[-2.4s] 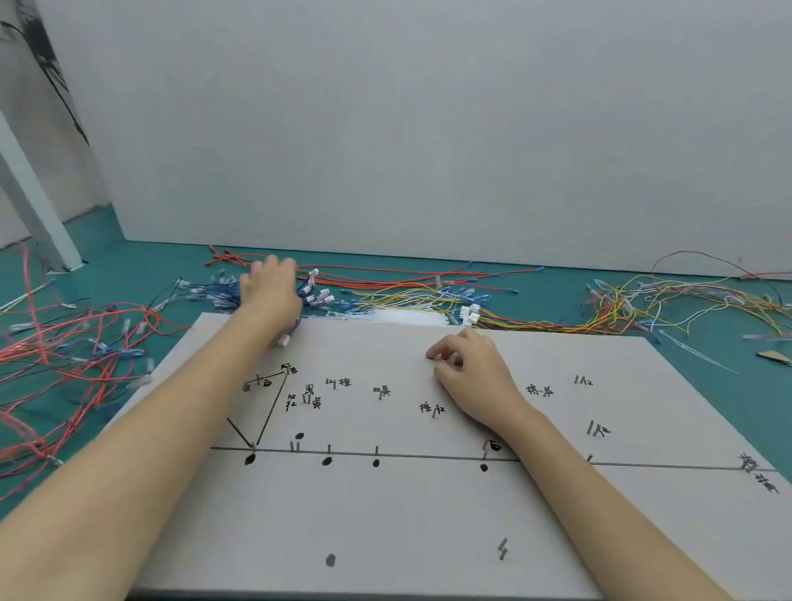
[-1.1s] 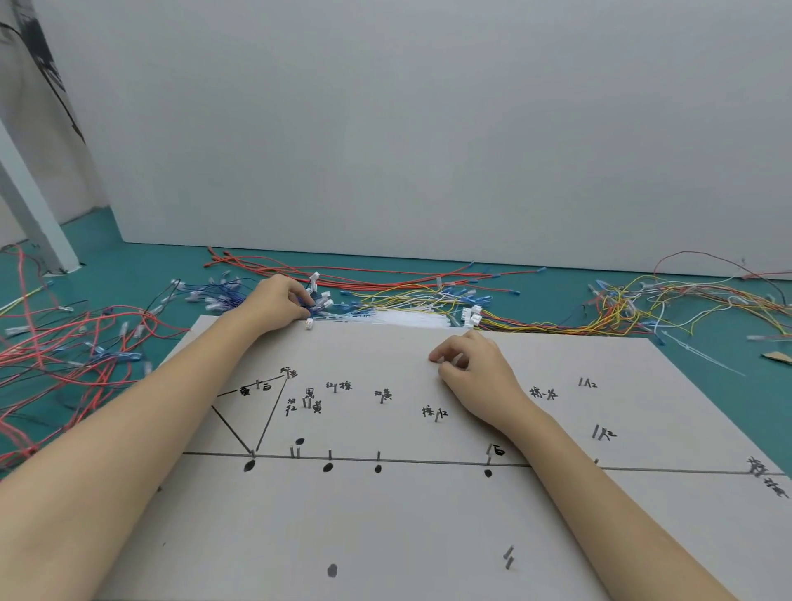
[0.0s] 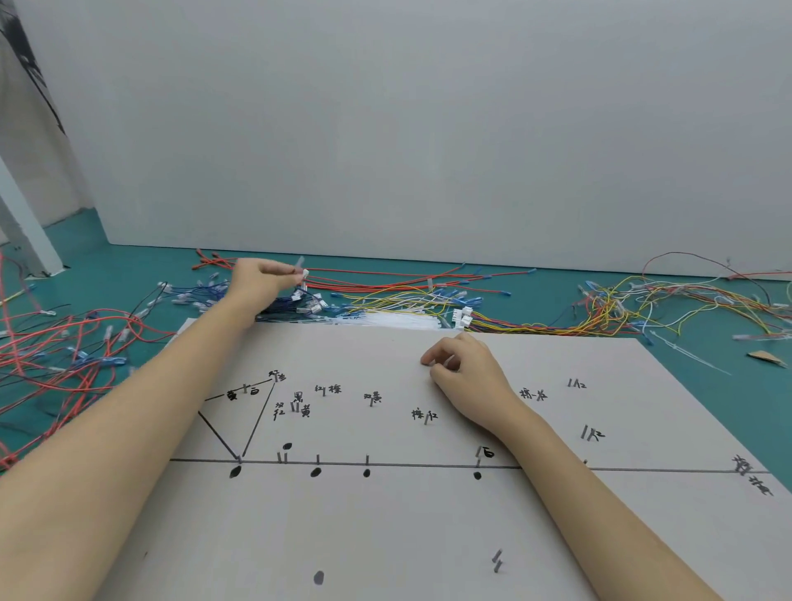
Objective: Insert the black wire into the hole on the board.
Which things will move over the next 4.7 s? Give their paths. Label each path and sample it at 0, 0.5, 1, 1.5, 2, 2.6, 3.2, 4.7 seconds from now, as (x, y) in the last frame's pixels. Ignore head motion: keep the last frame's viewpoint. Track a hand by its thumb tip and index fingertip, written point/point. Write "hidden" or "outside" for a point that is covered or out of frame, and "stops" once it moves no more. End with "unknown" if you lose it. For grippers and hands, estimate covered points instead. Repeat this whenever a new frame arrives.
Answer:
short black wire with clear terminals: (292, 275) (221, 221) (237, 297) (255, 380) (264, 377) (306, 371) (338, 359) (345, 458)
left hand: (304, 280)/(300, 272) (183, 179)/(202, 176) (287, 368)/(274, 390) (278, 372)/(239, 380) (249, 372)/(241, 382) (285, 368)/(279, 377) (327, 362)/(315, 387) (325, 485)/(338, 458)
right hand: (435, 363)/(420, 365) (436, 364)/(421, 366) (409, 380)/(450, 395) (456, 438)/(463, 438) (476, 443)/(460, 433) (509, 425)/(505, 437) (430, 336)/(425, 348) (356, 367)/(354, 374)

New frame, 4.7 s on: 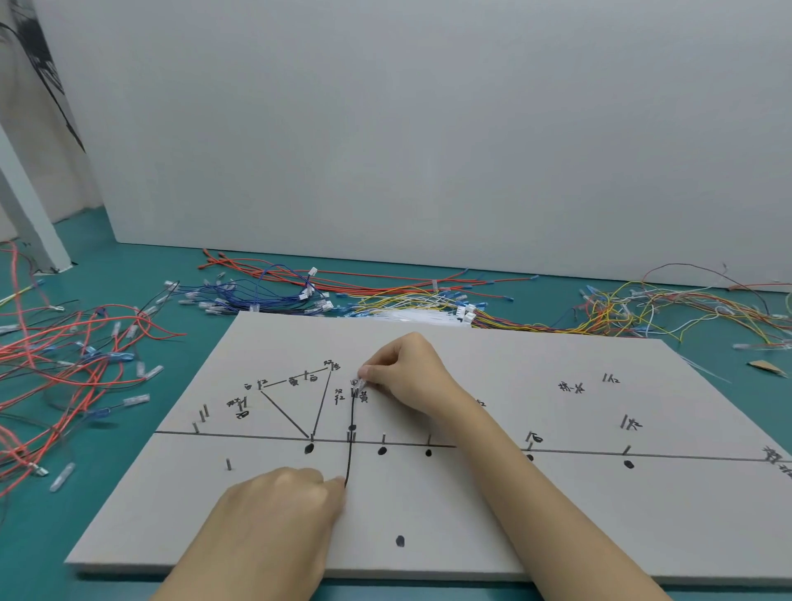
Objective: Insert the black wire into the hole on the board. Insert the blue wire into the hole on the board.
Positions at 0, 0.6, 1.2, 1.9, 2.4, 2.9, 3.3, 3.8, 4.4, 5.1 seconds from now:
short black wire with clear terminals: (350, 456) (348, 457) (351, 440) (346, 458) (346, 453) (347, 458) stops
blue double wire with white connector: hidden hidden hidden hidden hidden (288, 192) (336, 156) (368, 206) (332, 241) (292, 355)
left hand: (331, 482)/(343, 456) (327, 491)/(345, 457) (358, 465)/(345, 493) (254, 277)/(258, 282) (268, 299)/(255, 304) (257, 239)/(262, 245) (288, 205)/(291, 208) (312, 252)/(317, 258) (260, 266)/(265, 268) (168, 371)/(175, 363)
right hand: (362, 367)/(359, 374) (352, 370)/(357, 382) (348, 377)/(359, 385) (361, 353)/(361, 382) (364, 353)/(365, 380) (366, 356)/(368, 382) (404, 309)/(398, 314) (405, 301)/(387, 296) (413, 303)/(406, 302) (393, 325)/(388, 317)

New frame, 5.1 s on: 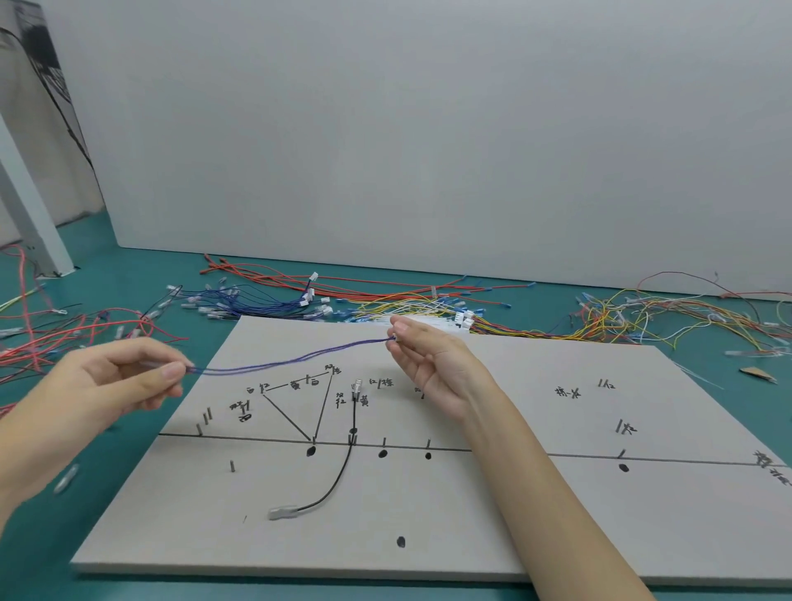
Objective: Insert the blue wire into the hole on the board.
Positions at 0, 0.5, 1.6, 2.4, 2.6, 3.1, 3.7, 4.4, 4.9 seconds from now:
blue double wire with white connector: (295, 359) (310, 441) (322, 459) (322, 461) (319, 463) (300, 452) stops
left hand: (172, 375)/(178, 367) (242, 512)/(254, 498) (307, 564)/(326, 543) (294, 582)/(318, 553) (284, 585)/(302, 559) (199, 502)/(211, 484) (240, 391)/(252, 386) (235, 401)/(248, 399) (228, 397)/(258, 406)
right hand: (394, 331)/(389, 323) (351, 344)/(350, 335) (320, 359)/(326, 354) (329, 370)/(326, 361) (329, 372)/(319, 366) (318, 420)/(315, 420) (320, 417)/(317, 419) (320, 416)/(316, 420) (318, 418)/(312, 424)

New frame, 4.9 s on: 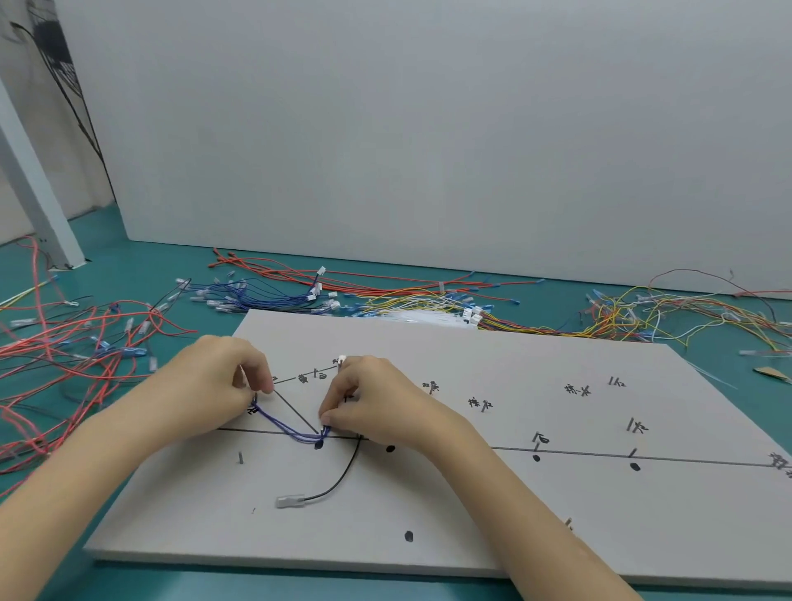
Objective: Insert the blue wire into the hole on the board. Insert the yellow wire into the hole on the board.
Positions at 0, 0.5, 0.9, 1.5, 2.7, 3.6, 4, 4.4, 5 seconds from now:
yellow and white wire with blue terminals: hidden hidden hidden (453, 214) (366, 298) (307, 363) (297, 403) (282, 426) (293, 432)
left hand: (238, 389)/(268, 398) (266, 384)/(260, 403) (264, 383)/(262, 402) (265, 381)/(266, 400) (363, 325)/(339, 271) (295, 373)/(321, 360) (304, 405)/(315, 419) (290, 423)/(294, 446) (302, 426)/(305, 462)
right hand: (326, 411)/(320, 417) (419, 299)/(412, 281) (417, 305)/(409, 307) (453, 212)/(460, 204) (393, 271)/(360, 278) (379, 296)/(368, 293) (343, 327)/(342, 329) (309, 355)/(310, 357) (316, 352)/(310, 360)

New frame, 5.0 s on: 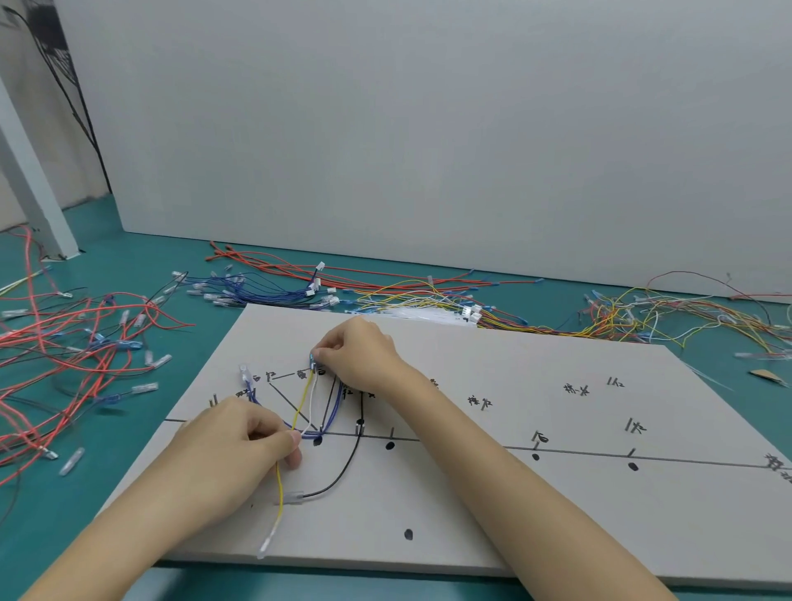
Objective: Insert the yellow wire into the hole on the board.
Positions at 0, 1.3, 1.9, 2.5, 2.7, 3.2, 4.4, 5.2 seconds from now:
yellow and white wire with blue terminals: (292, 429) (300, 441) (321, 441) (325, 435) (325, 436) (334, 434) (355, 435) (355, 435)
left hand: (302, 423)/(304, 459) (304, 431)/(312, 471) (321, 425)/(330, 458) (341, 463)/(317, 472) (312, 441)/(330, 416) (330, 433)/(332, 437) (319, 431)/(360, 443) (358, 451)/(368, 445)
right hand: (315, 348)/(309, 356) (335, 430)/(322, 417) (322, 406)/(334, 459) (324, 429)/(305, 425) (323, 430)/(304, 424) (352, 431)/(319, 419) (375, 365)/(372, 371) (368, 370)/(368, 374)

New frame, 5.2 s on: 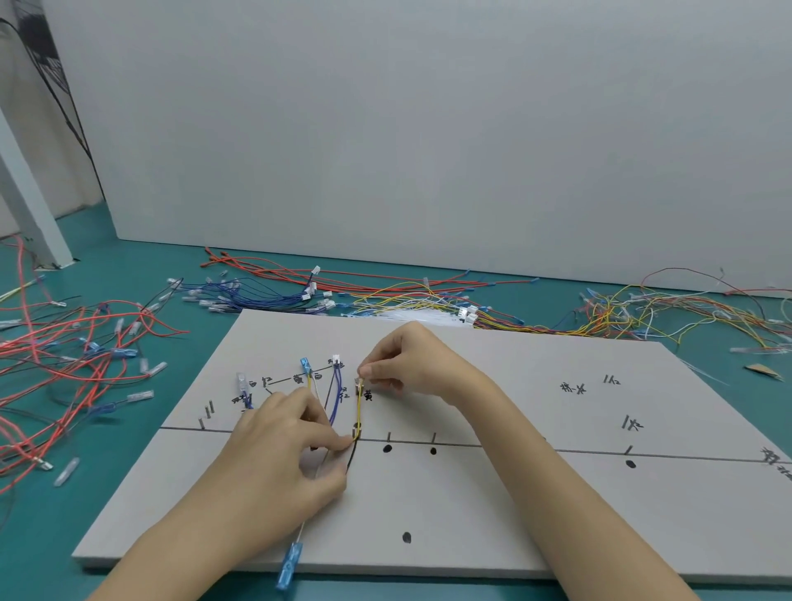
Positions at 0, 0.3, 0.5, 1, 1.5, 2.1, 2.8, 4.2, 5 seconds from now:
yellow and white wire with blue terminals: (351, 437) (347, 439) (334, 440) stops
left hand: (354, 453)/(364, 447) (329, 438)/(365, 414) (321, 440)/(338, 404) (289, 429)/(309, 408) (264, 413)/(255, 419) (247, 396)/(254, 381) (239, 391)/(252, 396) (300, 382)/(308, 386) (299, 381)/(308, 386)
right hand: (363, 372)/(363, 376) (353, 374)/(357, 370) (355, 374)/(358, 374) (355, 372)/(360, 374) (355, 372)/(361, 375) (357, 374)/(363, 377) (357, 372)/(358, 377) (367, 370)/(362, 376) (477, 309)/(467, 306)

